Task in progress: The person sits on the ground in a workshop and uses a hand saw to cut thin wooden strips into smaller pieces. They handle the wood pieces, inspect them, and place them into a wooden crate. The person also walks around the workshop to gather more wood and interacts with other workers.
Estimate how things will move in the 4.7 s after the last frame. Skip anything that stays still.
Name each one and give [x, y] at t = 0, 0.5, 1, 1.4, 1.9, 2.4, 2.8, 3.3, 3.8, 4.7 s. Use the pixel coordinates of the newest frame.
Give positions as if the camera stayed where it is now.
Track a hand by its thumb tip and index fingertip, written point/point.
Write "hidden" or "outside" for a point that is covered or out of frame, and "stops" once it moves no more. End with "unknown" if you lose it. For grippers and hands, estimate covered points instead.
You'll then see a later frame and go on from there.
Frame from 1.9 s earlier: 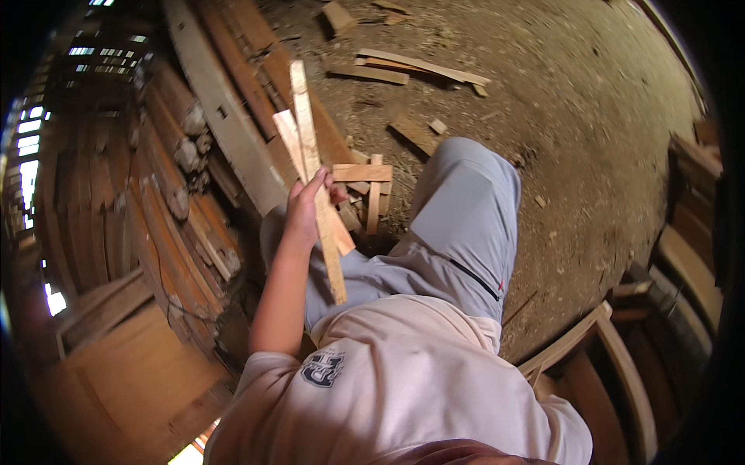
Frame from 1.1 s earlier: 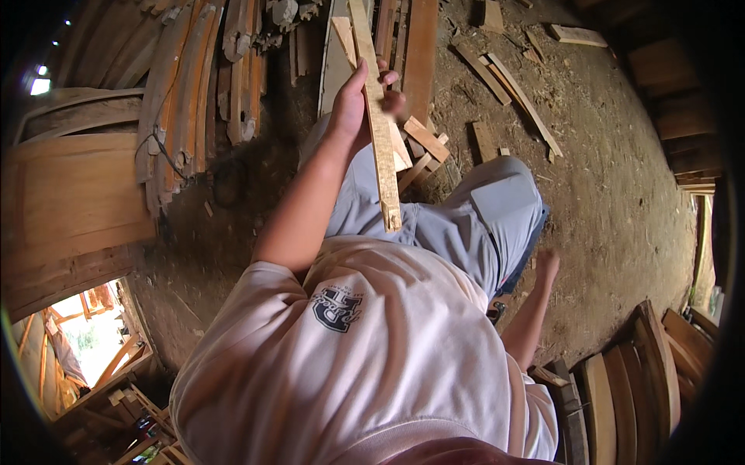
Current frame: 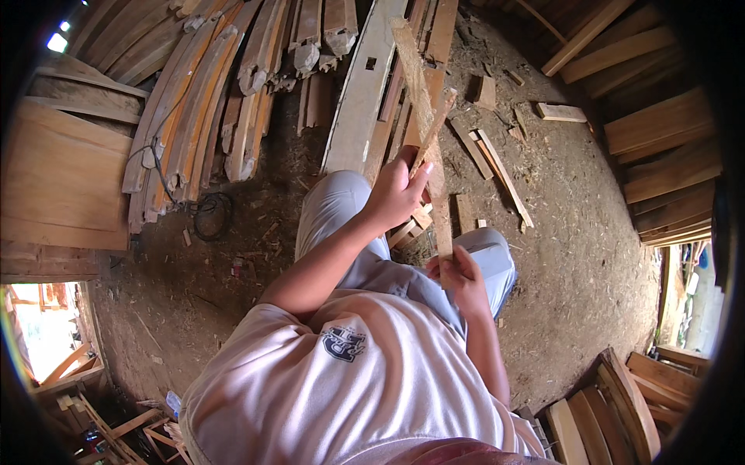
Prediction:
long thin wooden strip: [428, 139] [430, 138] [411, 172] [455, 203] [503, 197] [494, 184] [481, 187] [479, 186] [435, 171] [375, 154]
short pale wooden slat: [421, 153] [432, 168] [380, 162] [403, 193] [428, 190] [484, 168] [487, 172] [491, 169] [453, 117] [337, 121]
left hand: [432, 165]/[427, 165] [433, 180]/[426, 175] [399, 164]/[396, 171] [417, 172]/[420, 184] [440, 179]/[436, 202] [493, 167]/[488, 182] [494, 189]/[492, 172] [501, 181]/[504, 151] [469, 114]/[455, 121] [322, 84]/[323, 92]
right hand: [444, 261]/[437, 251] [457, 262]/[459, 250] [461, 294]/[463, 245] [472, 246]/[490, 216] [543, 171]/[532, 179] [544, 131]/[528, 147] [547, 148]/[523, 147] [515, 152]/[497, 162] [487, 189]/[473, 184] [444, 233]/[435, 232]

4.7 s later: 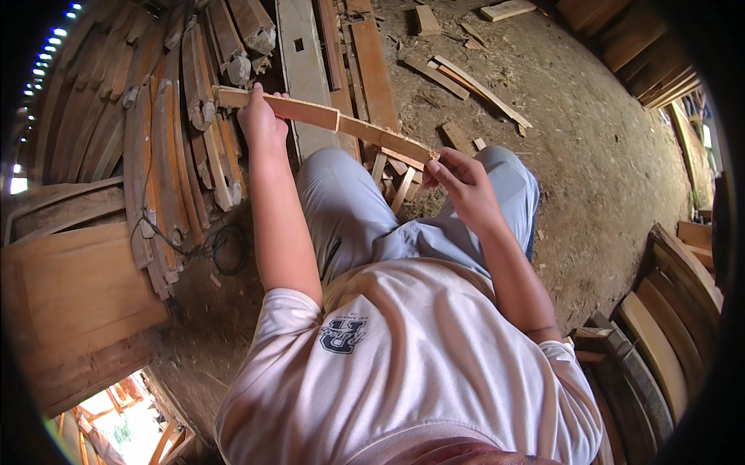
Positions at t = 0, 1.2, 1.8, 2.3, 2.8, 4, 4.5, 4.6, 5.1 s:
long thin wooden strip: [331, 120] [312, 127] [365, 85] [392, 64] [342, 63] [324, 140] [320, 130] [324, 127] [311, 112]
short pale wooden slat: [287, 109] [263, 111] [349, 70] [373, 55] [339, 33] [343, 129] [334, 129] [337, 129] [347, 131]
hand saw with dark handle: [531, 242] [531, 242] [531, 242] [531, 242] [531, 242] hidden [555, 277] [561, 270] [614, 190]
left hand: [256, 84]/[261, 91] [269, 95]/[270, 104] [387, 84]/[364, 88] [409, 78]/[385, 73] [350, 34]/[343, 52] [354, 123]/[347, 125] [358, 128]/[351, 115] [367, 118]/[354, 108] [358, 101]/[340, 99]
right hand: [432, 163]/[424, 166] [447, 170]/[450, 156] [410, 164]/[409, 143] [424, 159]/[427, 146] [397, 166]/[405, 140] [513, 309]/[513, 307] [550, 308]/[546, 307] [565, 302]/[560, 304] [623, 244]/[619, 245]

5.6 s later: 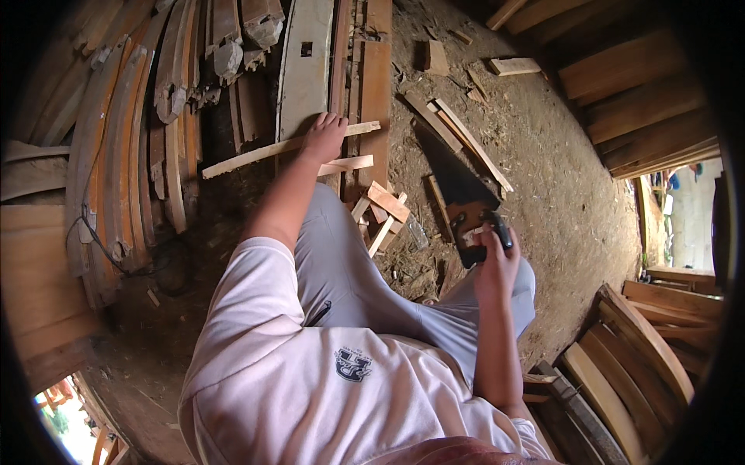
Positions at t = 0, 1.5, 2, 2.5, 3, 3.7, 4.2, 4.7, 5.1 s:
long thin wooden strip: [291, 144] [279, 159] [285, 162] [275, 155] [268, 153] stops
hand saw with dark handle: [459, 198] [423, 183] [412, 201] [401, 200] [385, 203] [378, 213] [373, 217] [365, 220] [354, 219]
left hand: [335, 134]/[341, 126] [344, 132]/[339, 134] [343, 130]/[341, 132] [339, 139]/[331, 145] [322, 134]/[323, 133] [327, 138]/[328, 136] [326, 133]/[332, 136] [315, 131]/[316, 137] [313, 135]/[312, 135]
right hand: [488, 229]/[490, 223] [442, 225]/[446, 202] [418, 231]/[420, 236] [420, 244]/[428, 259] [409, 250]/[416, 263] [394, 264]/[403, 280] [380, 271]/[392, 286] [373, 274]/[386, 288] [368, 276]/[376, 284]

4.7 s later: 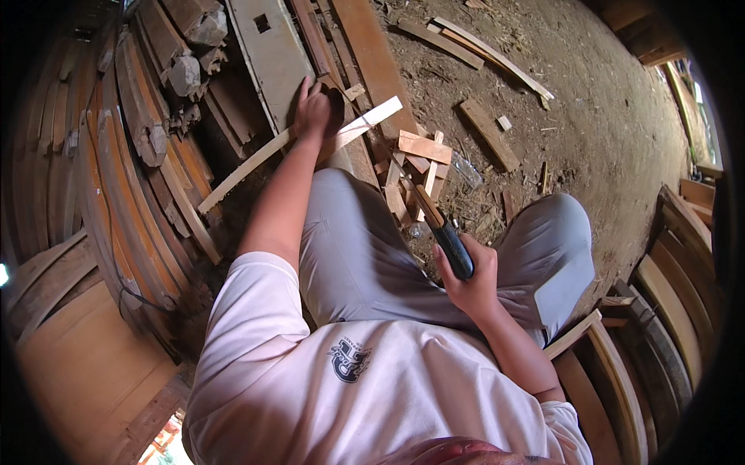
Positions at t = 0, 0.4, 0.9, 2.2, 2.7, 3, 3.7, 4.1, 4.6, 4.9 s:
hand saw with dark handle: [407, 180] [403, 181] [411, 180] [382, 140] [386, 144] [385, 151] [392, 158] [412, 186] [415, 181] [409, 185]
left hand: [319, 98]/[324, 103] [319, 102]/[318, 102] [316, 102]/[315, 104] [337, 101]/[334, 105] [332, 106]/[327, 105] [318, 104]/[314, 102] [324, 101]/[319, 99] [322, 100]/[322, 104] [332, 97]/[334, 105] [333, 100]/[333, 109]
right hand: [433, 249]/[451, 260] [428, 253]/[439, 259] [438, 252]/[452, 265] [408, 203]/[421, 216] [412, 209]/[426, 222] [412, 216]/[426, 228] [418, 220]/[430, 232] [440, 253]/[455, 272] [437, 251]/[453, 270] [436, 263]/[453, 281]

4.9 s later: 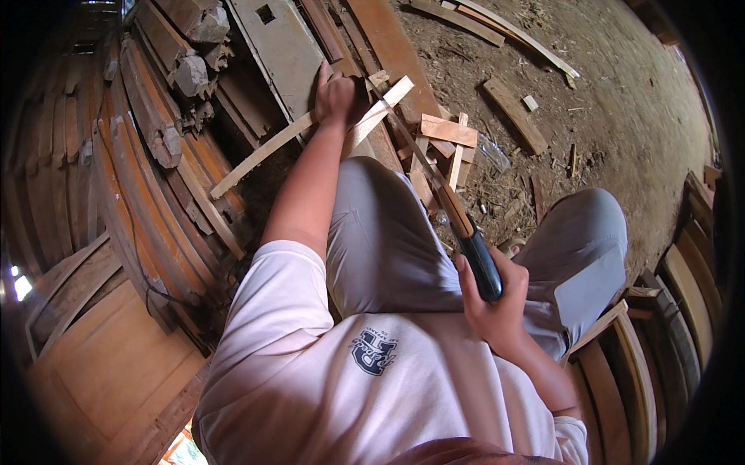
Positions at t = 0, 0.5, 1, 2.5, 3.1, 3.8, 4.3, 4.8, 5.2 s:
hand saw with dark handle: [432, 177] [431, 168] [414, 141] [424, 168] [439, 179] [423, 138] [433, 172] [432, 160] [436, 166]
right hand: [461, 261]/[479, 279] [458, 241]/[468, 253] [438, 207]/[450, 223] [450, 242]/[463, 259] [461, 258]/[474, 275] [451, 211]/[459, 221] [457, 236]/[463, 242] [459, 231]/[466, 234] [463, 239]/[470, 242]

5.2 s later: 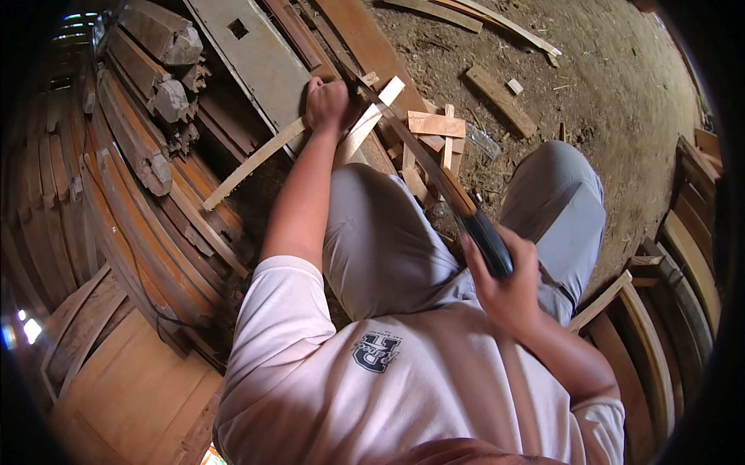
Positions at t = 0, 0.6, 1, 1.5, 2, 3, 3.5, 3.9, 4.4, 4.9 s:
hand saw with dark handle: [431, 169] [390, 109] [392, 111] [393, 105] [391, 114] [407, 144] [419, 159] [396, 119] [399, 125] [629, 178]
left hand: [339, 91]/[341, 98] [354, 93]/[352, 97] [355, 91]/[352, 96] [354, 90]/[350, 98] [350, 91]/[346, 98] [334, 87]/[334, 99] [340, 93]/[341, 102] [347, 92]/[345, 98] [348, 80]/[343, 92] [351, 81]/[345, 93]
right hand: [464, 239]/[471, 240] [423, 174]/[435, 181] [425, 173]/[434, 172] [424, 161]/[431, 164] [420, 169]/[429, 173] [440, 206]/[447, 209] [451, 221]/[456, 222] [425, 179]/[433, 181] [431, 178]/[440, 183] [660, 274]/[646, 291]

